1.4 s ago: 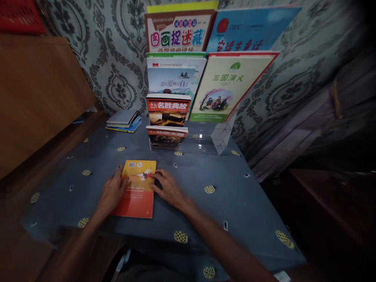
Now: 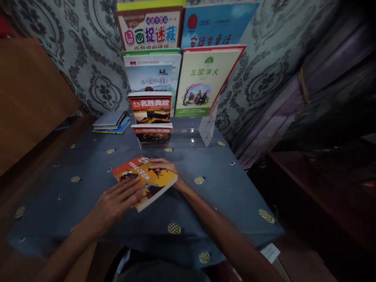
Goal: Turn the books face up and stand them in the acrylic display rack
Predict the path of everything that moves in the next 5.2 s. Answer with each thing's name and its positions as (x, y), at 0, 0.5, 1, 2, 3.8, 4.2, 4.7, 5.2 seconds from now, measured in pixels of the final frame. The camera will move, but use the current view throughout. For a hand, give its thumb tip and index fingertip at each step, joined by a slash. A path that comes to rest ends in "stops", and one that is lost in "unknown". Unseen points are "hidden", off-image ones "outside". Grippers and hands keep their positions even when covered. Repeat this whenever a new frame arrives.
orange and yellow paperback book: (145, 180) (143, 185) (142, 187) (138, 185) (144, 175) stops
left hand: (129, 197)/(144, 194) (138, 206)/(148, 196) (140, 164)/(146, 157) (124, 174)/(116, 164) unknown
right hand: (151, 175)/(148, 169) (164, 172)/(154, 170) (153, 184)/(148, 178) (147, 182)/(145, 171) (155, 160)/(154, 163) stops

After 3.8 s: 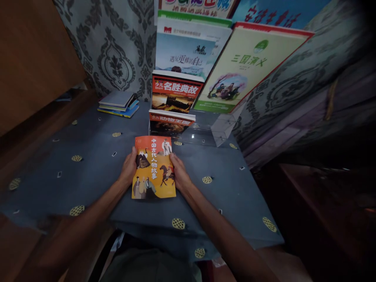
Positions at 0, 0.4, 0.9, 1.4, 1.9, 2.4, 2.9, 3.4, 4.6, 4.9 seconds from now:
right hand: (169, 153)/(165, 155) (169, 152)/(165, 154) (168, 153)/(165, 155) (167, 153)/(164, 154) (168, 153)/(164, 154) (166, 154)/(162, 157) (171, 149)/(157, 153) (170, 149)/(159, 153) stops

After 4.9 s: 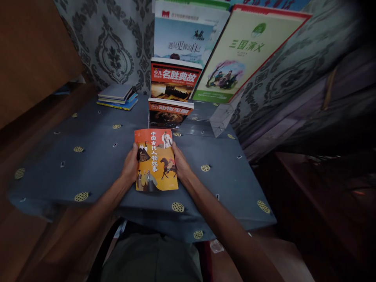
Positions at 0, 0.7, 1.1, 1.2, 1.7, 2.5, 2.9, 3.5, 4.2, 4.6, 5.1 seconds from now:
orange and yellow paperback book: (155, 159) (156, 161) (158, 160) (159, 160) (156, 157) (150, 165) stops
left hand: (137, 141)/(146, 146) (150, 147)/(148, 148) (153, 148)/(149, 147) (154, 148)/(149, 146) (152, 141)/(148, 139) (150, 149)/(148, 142) (151, 160)/(152, 149) (148, 155)/(149, 149) (123, 139)/(135, 144) (131, 142)/(138, 146) (137, 147)/(140, 148)
right hand: (170, 141)/(161, 142) (171, 138)/(156, 143) (182, 138)/(160, 143) (181, 139)/(162, 143) (170, 143)/(165, 148) (174, 146)/(171, 144) (147, 147)/(139, 141) (162, 152)/(163, 143) (128, 179)/(125, 164) (143, 198)/(130, 188) (152, 182)/(150, 165)

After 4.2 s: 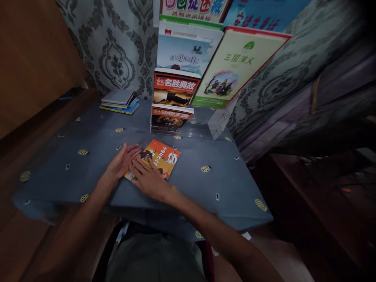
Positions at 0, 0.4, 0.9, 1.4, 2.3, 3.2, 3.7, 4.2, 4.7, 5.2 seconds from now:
orange and yellow paperback book: (154, 164) (154, 165) (154, 166) (156, 164) (159, 166) (164, 161) (167, 141) (173, 104) (175, 103) (170, 115)
left hand: (127, 142)/(138, 146) (135, 145)/(141, 148) (141, 149)/(143, 150) (141, 150)/(141, 148) (156, 152)/(151, 149) (157, 138)/(154, 140) (156, 121)/(153, 125) (159, 87)/(158, 90) unknown
right hand: (132, 180)/(129, 166) (147, 198)/(134, 189) (155, 182)/(153, 167) (166, 153)/(164, 143) (169, 151)/(169, 141) (176, 146)/(170, 143) (179, 135)/(172, 136) (184, 106)/(181, 107) (187, 105)/(183, 102) (180, 118)/(180, 117)

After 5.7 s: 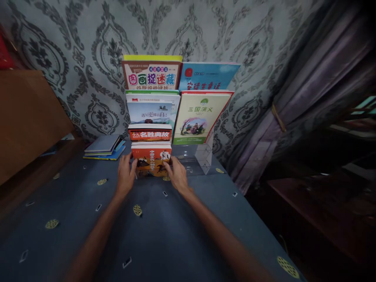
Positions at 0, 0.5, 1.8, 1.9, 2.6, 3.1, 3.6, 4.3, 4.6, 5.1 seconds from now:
left hand: (136, 159)/(136, 152) (136, 160)/(137, 152) (135, 159)/(133, 148) (136, 160)/(133, 148) (136, 163)/(130, 147) (122, 165)/(123, 154) (130, 179)/(129, 167) (133, 179)/(135, 163) (136, 176)/(131, 164) (136, 178)/(132, 167)
right hand: (165, 162)/(165, 159) (165, 163)/(165, 160) (167, 162)/(167, 151) (166, 163)/(166, 153) (167, 160)/(169, 149) (169, 166)/(171, 157) (168, 179)/(168, 178) (165, 179)/(166, 178) (166, 178)/(166, 177) (167, 181)/(164, 176)

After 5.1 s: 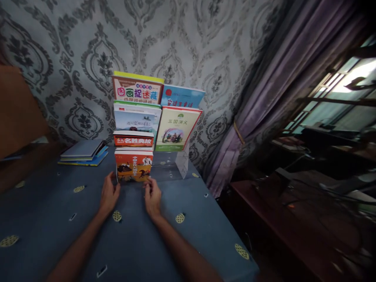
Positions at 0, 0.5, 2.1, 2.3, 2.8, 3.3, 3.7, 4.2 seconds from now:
left hand: (118, 182)/(115, 171) (125, 180)/(118, 167) (137, 203)/(147, 202) unknown
right hand: (148, 184)/(146, 179) (149, 169)/(154, 157) unknown

